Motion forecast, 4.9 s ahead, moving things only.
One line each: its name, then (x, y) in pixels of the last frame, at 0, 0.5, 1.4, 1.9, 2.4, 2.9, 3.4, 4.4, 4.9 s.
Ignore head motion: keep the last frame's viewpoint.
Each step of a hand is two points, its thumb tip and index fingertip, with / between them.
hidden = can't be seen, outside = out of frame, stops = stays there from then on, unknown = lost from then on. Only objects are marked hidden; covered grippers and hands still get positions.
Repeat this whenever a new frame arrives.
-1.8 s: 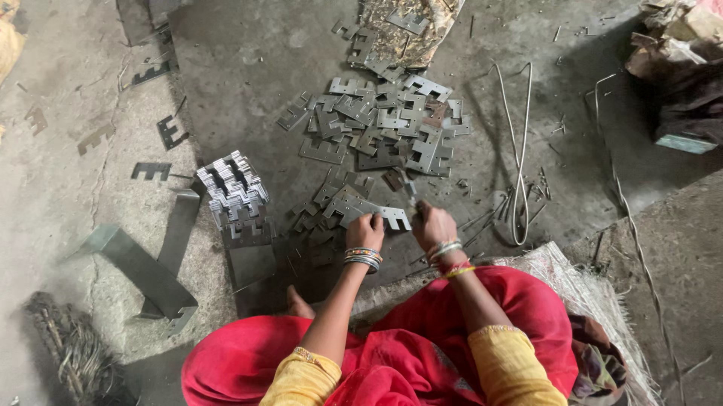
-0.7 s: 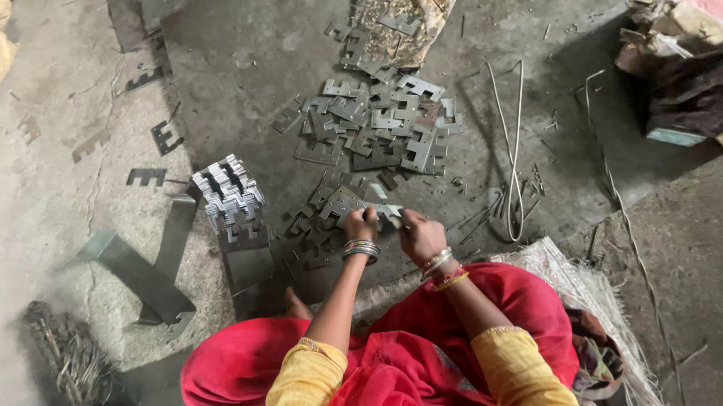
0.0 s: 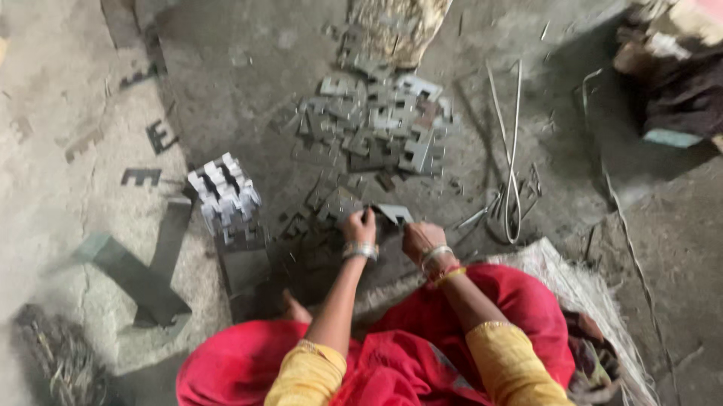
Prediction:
E-shaped steel plate used as a tool: (393, 217) (393, 211) (409, 192) (416, 211) (385, 145) (417, 199) (388, 216) (396, 204) (414, 191)
left hand: (373, 208)/(369, 221) (375, 206)/(372, 219) (371, 209)/(369, 219) (375, 210)/(370, 219) (370, 207)/(368, 214) (371, 210)/(368, 213) (362, 209)/(361, 215) (347, 213)/(343, 216) (368, 186)/(362, 178)
right hand: (410, 238)/(412, 240) (406, 229)/(408, 226) (418, 219)/(423, 224) (425, 235)/(432, 237) (390, 195)/(394, 193) (420, 216)/(429, 225) (399, 237)/(408, 236) (410, 222)/(417, 226) (427, 208)/(435, 213)

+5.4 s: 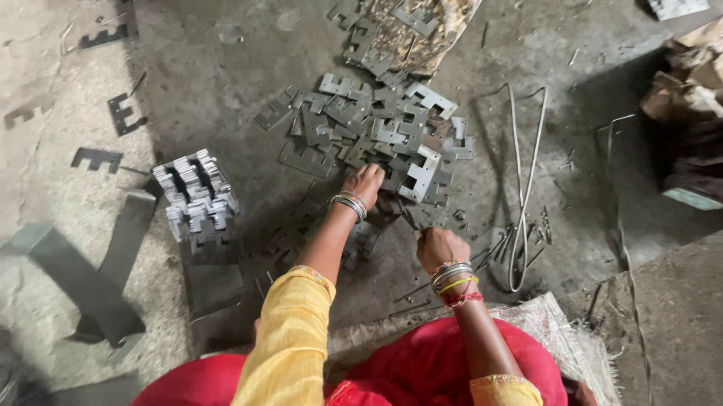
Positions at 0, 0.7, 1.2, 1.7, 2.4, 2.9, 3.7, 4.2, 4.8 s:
second stuck-together pack of E-shaped plates: hidden hidden hidden hidden hidden hidden (347, 121) (355, 124) (357, 148)
dark E-shaped plate: (375, 177) (308, 208) hidden hidden hidden hidden hidden hidden hidden
left hand: (372, 186)/(378, 177) (310, 222)/(307, 219) (345, 232)/(334, 213) (382, 254)/(379, 192) (380, 204)/(355, 172) (366, 136)/(363, 121) (349, 142)/(336, 124) (360, 147)/(343, 94) (359, 145)/(324, 113)

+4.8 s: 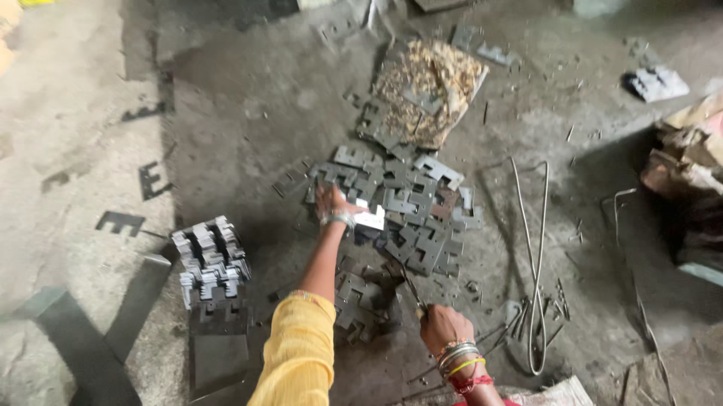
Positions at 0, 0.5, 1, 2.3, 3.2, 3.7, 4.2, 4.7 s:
E-shaped steel plate used as a tool: (411, 288) (432, 292) (452, 310) (444, 303) (406, 298) (405, 292) (390, 286) (407, 296)
second stuck-together pack of E-shaped plates: (364, 214) (373, 301) (414, 351) (385, 300) (394, 291) stops
left hand: (366, 211)/(333, 182) (378, 288)/(366, 286) (423, 359)/(405, 329) (394, 302)/(382, 296) (383, 278)/(378, 286) (384, 282)/(380, 287) (384, 277)/(380, 282) (382, 278)/(378, 279)
right hand: (421, 314)/(431, 319) (443, 316)/(445, 317) (459, 324)/(460, 324) (459, 326)/(460, 322) (418, 324)/(422, 326) (418, 329)/(417, 310) (412, 313)/(418, 309) (422, 328)/(425, 330)

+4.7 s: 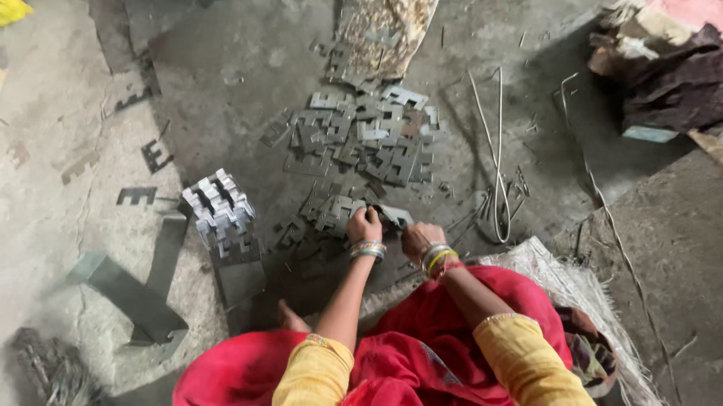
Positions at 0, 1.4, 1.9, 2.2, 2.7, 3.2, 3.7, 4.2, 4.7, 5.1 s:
E-shaped steel plate used as a tool: (394, 215) (391, 195) (390, 215) (385, 217) (394, 195) (387, 215) (409, 220) (434, 199) (430, 195) (432, 194)
large dark E-shaped plate: (306, 162) (306, 162) (306, 162) (306, 162) (306, 162) (306, 162) (306, 162) (306, 162) (326, 165) hidden
left hand: (373, 207)/(371, 210) (375, 210)/(371, 220) (377, 212)/(373, 215) (379, 212)/(376, 216) (376, 211)/(375, 218) (377, 213)/(375, 220) (372, 213)/(366, 218) (337, 201)/(330, 200) (326, 164)/(323, 164) (312, 176)/(312, 171)
right hand: (410, 239)/(414, 242) (400, 217)/(400, 204) (401, 237)/(406, 237) (404, 233)/(409, 232) (403, 222)/(408, 213) (402, 237)/(411, 240) (418, 233)/(422, 233) (441, 206)/(439, 201) (439, 200)/(436, 192) (448, 198)/(454, 190)

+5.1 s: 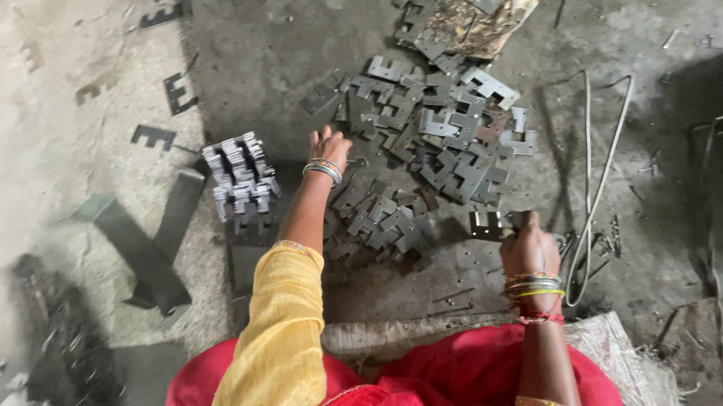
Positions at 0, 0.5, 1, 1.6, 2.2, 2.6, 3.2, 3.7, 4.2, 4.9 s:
E-shaped steel plate used as a tool: (497, 224) (485, 225) (479, 222) stops
bunch of loose E-shaped plates: (381, 223) (381, 223) (345, 239) (348, 228) (346, 225) (330, 234) (327, 237) (321, 261) (316, 273) (316, 272)
left hand: (345, 153)/(347, 148) (392, 222)/(379, 221) (326, 242)/(310, 245) (352, 241)/(340, 248) (363, 230)/(341, 236) (364, 234)/(344, 223) (343, 240)/(340, 213) (340, 253)/(351, 236) (351, 281)/(345, 234) (296, 220)/(333, 217)
right hand: (515, 234)/(525, 224) (497, 240)/(528, 207) (414, 246)/(426, 222) (411, 225)/(406, 202) (395, 220)/(393, 196) (370, 235)/(373, 212) (364, 249)/(371, 232) (370, 262)/(392, 210) (355, 273)/(354, 240) (355, 275)/(360, 234)

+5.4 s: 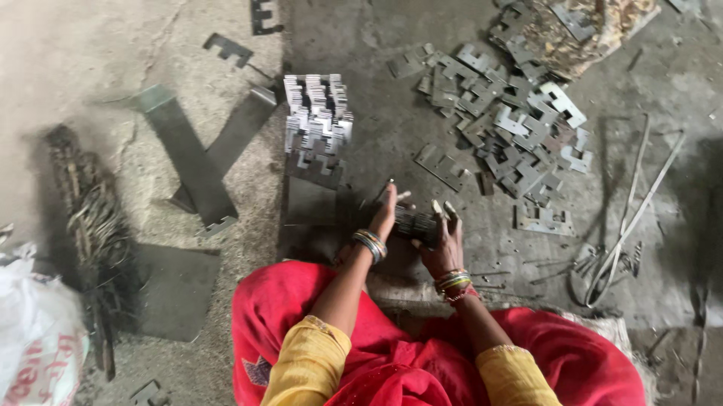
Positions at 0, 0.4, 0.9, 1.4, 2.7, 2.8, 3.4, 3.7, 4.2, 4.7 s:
tall stack of E-shaped plates: (317, 117) (317, 117) (317, 117) (317, 117) (326, 98) (325, 97) (328, 102) (331, 113) (324, 117) (324, 117)
bunch of loose E-shaped plates: (413, 223) (413, 228) (408, 210) (323, 184) hidden hidden hidden hidden hidden hidden
left hand: (390, 186)/(412, 195) (409, 215)/(395, 201) (331, 254)/(322, 220) (342, 250)/(324, 220) (289, 99)/(298, 102) (293, 101)/(302, 101) (284, 70)/(297, 75) (298, 75)/(295, 71) (417, 253)/(407, 233) (415, 322)/(418, 312)
right hand: (414, 243)/(437, 203) (412, 243)/(428, 223) (416, 211)/(417, 212) (336, 210)/(336, 169) (334, 138)/(364, 84) (330, 141)/(343, 77) (328, 109)/(343, 80) (330, 121)/(348, 87) (535, 256)/(552, 228) (567, 290)/(589, 272)

